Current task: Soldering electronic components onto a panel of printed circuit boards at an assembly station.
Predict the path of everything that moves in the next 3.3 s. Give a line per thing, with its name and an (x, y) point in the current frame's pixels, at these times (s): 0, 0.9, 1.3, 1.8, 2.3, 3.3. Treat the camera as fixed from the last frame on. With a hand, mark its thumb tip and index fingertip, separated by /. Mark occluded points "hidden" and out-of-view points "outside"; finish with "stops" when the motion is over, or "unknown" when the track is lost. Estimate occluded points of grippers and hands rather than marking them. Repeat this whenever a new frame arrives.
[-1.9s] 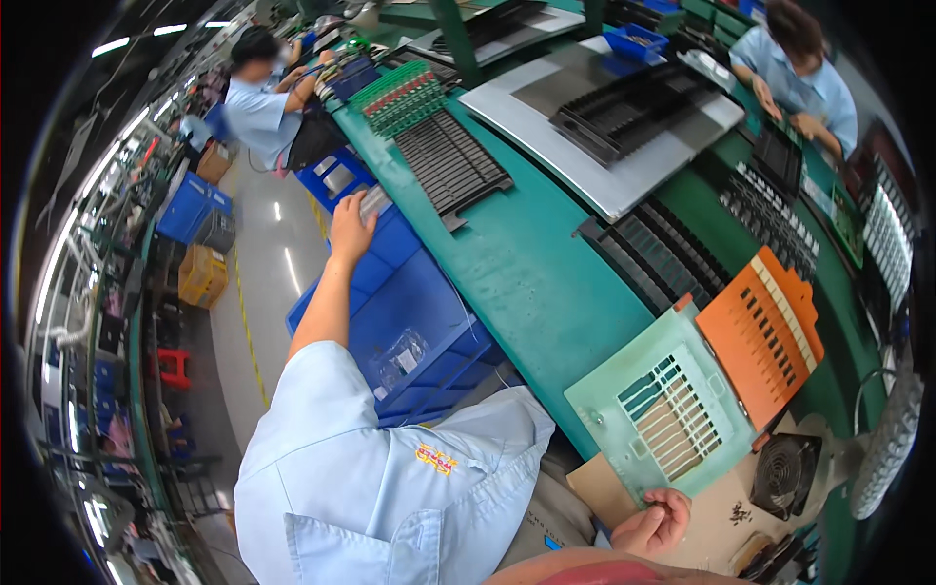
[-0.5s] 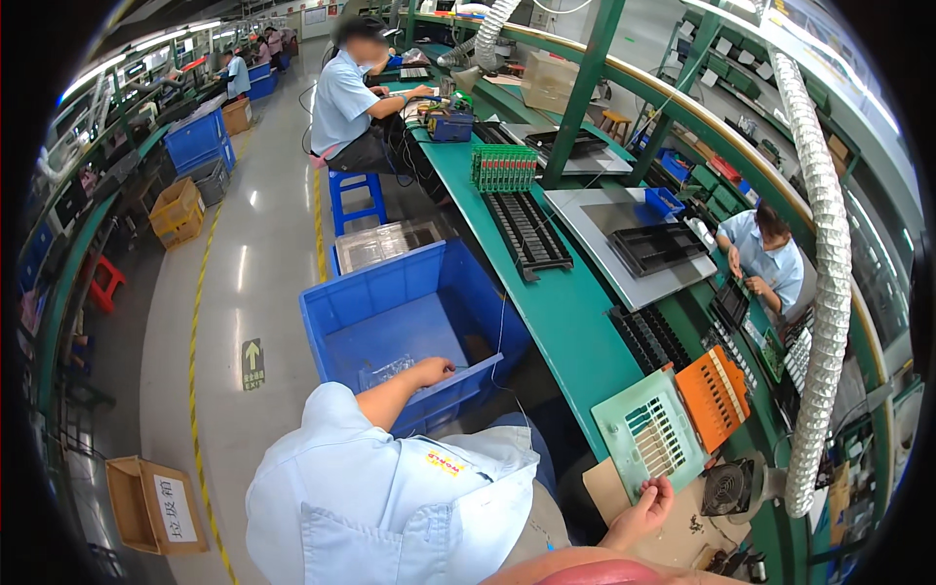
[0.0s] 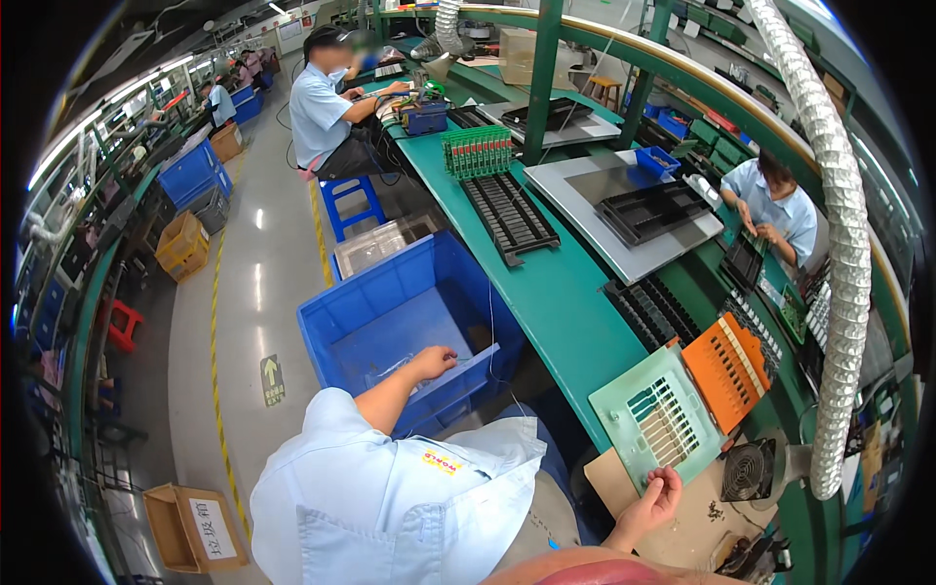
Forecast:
left hand: (452, 362)/(452, 356) (438, 283)/(436, 273) (457, 215)/(461, 203) (480, 231)/(491, 216) (525, 264)/(543, 253) (524, 252)/(568, 237)
right hand: (657, 481)/(664, 467) (645, 488)/(650, 476) (644, 489)/(648, 478) (640, 485)/(645, 475) (643, 481)/(648, 472) (650, 500)/(657, 492)

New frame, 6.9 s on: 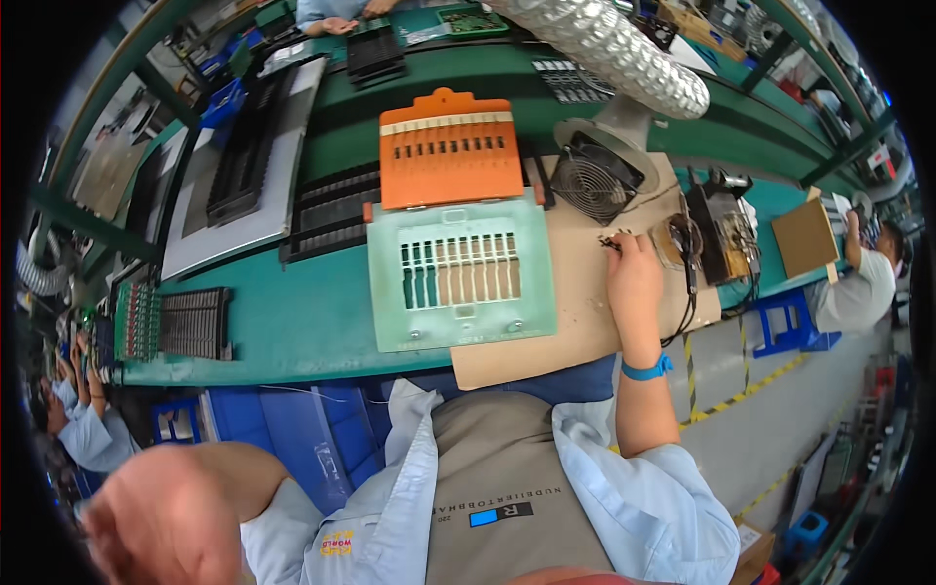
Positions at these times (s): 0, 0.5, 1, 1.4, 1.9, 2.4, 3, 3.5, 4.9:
small black electronic component: hidden hidden (628, 236) (631, 245) (514, 269) (509, 264) (503, 259) (516, 258) hidden
left hand: outside (212, 432)/(175, 387) (250, 355)/(238, 321) (299, 316)/(287, 281) (480, 272)/(483, 237) (289, 116)/(283, 108) (487, 269)/(491, 257) (501, 270)/(507, 260) (535, 270)/(532, 269)
right hand: (615, 253)/(616, 244) (623, 249)/(626, 244) (629, 249)/(630, 243) (631, 255)/(632, 252) (527, 279)/(535, 277) (545, 265)/(551, 260) (508, 268)/(510, 255) (520, 275)/(523, 257) (562, 268)/(558, 261)

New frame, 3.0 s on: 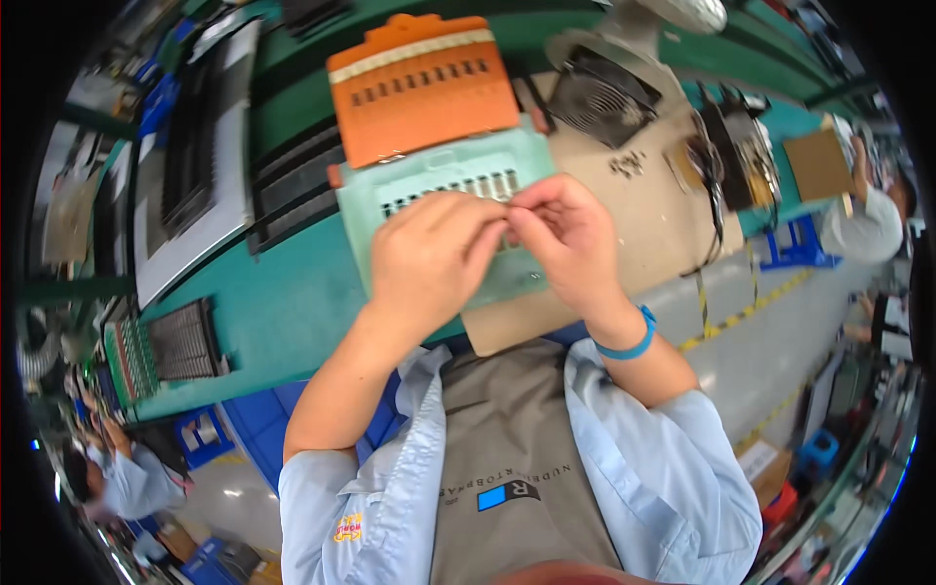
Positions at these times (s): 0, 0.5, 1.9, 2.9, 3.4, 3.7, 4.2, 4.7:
green circuit board panel: hidden hidden hidden hidden hidden hidden (189, 43) (173, 62)
left hand: (490, 226)/(494, 213) (508, 225)/(514, 213) (549, 220)/(544, 218) (540, 241)/(541, 243) (379, 150)/(382, 138) (212, 97)/(202, 89) (187, 77)/(208, 71) (180, 84)/(187, 81)
right hand: (514, 220)/(514, 204) (532, 229)/(532, 207) (575, 209)/(570, 202) (565, 230)/(562, 224) (565, 243)/(566, 238) (572, 239)/(572, 235) (577, 231)/(577, 224) (579, 234)/(579, 228)

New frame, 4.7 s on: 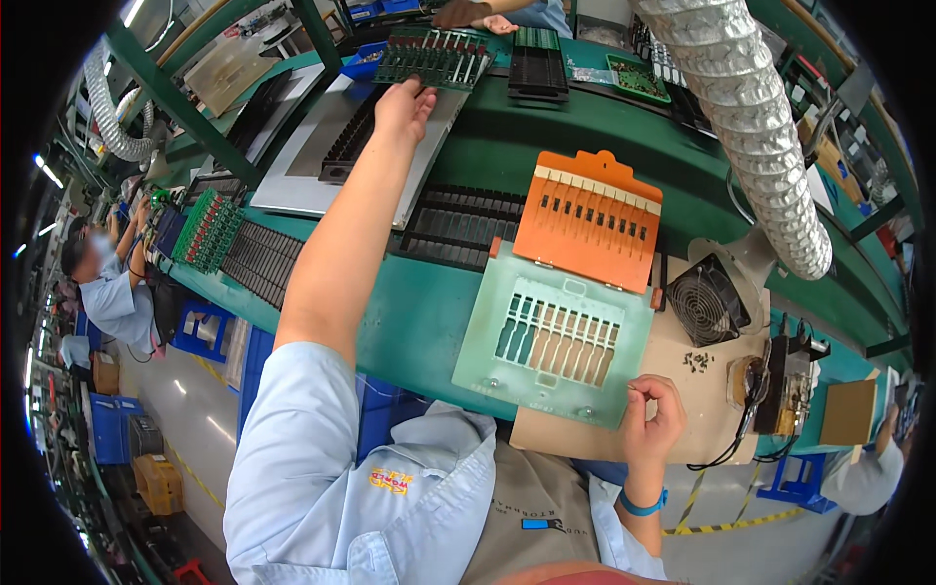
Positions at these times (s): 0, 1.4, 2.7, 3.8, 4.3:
green circuit board panel: (433, 58) (575, 475) (570, 466) (557, 447) (554, 450)
small black electronic component: hidden (601, 427) (575, 435) (600, 418) hidden
left hand: (407, 67)/(411, 69) (509, 342)/(550, 350) (552, 403)/(600, 446) (526, 437)/(590, 424) (527, 444)/(588, 433)
right hand: (632, 395)/(635, 390) (595, 430)/(601, 421) (592, 436)/(593, 429) (608, 428)/(614, 421) unknown

